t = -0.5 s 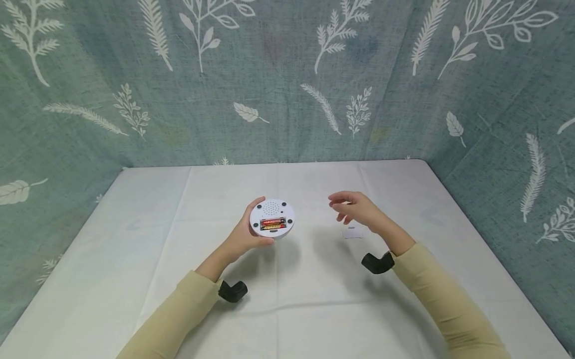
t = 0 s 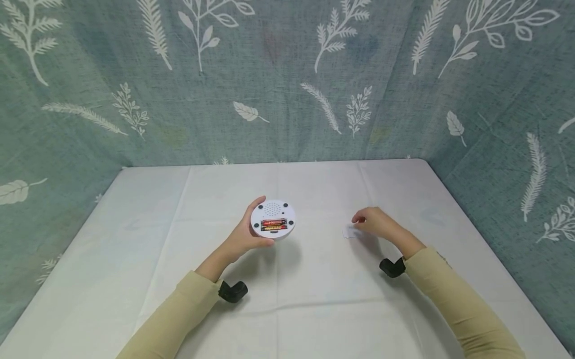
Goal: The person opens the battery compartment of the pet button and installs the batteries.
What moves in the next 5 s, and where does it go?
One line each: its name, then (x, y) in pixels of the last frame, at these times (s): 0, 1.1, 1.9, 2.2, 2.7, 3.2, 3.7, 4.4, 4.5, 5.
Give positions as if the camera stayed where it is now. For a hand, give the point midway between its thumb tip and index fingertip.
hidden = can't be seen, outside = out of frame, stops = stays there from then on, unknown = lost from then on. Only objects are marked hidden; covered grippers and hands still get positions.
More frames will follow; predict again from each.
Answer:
small white battery cover: (355, 231) (344, 228) (307, 210) (290, 210) (280, 215) (279, 216) (278, 216) (279, 221) stops
right hand: (343, 224) (332, 224) (300, 206) (287, 207) (274, 212) (272, 212) (273, 213) (273, 223) (273, 224) (275, 209)

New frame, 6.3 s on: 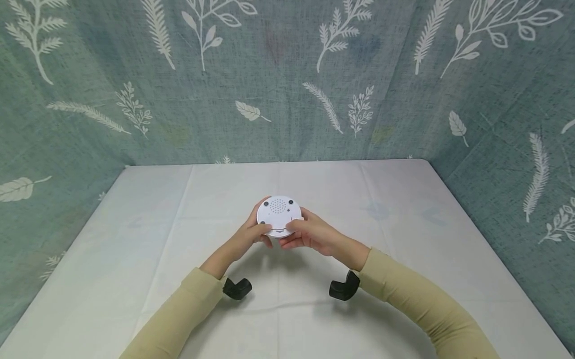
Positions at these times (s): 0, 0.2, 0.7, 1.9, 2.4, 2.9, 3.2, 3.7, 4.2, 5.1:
round white and green pet button: (279, 215) (280, 217) (280, 218) (279, 219) (282, 218) (281, 215) (282, 210) (282, 217) (284, 227) (283, 239)
left hand: (260, 210) (261, 213) (262, 214) (256, 211) (259, 210) (258, 213) (257, 216) (258, 216) (264, 221) (264, 231)
right hand: (274, 220) (275, 222) (276, 222) (278, 220) (283, 213) (283, 209) (282, 212) (279, 216) (278, 228) (277, 241)

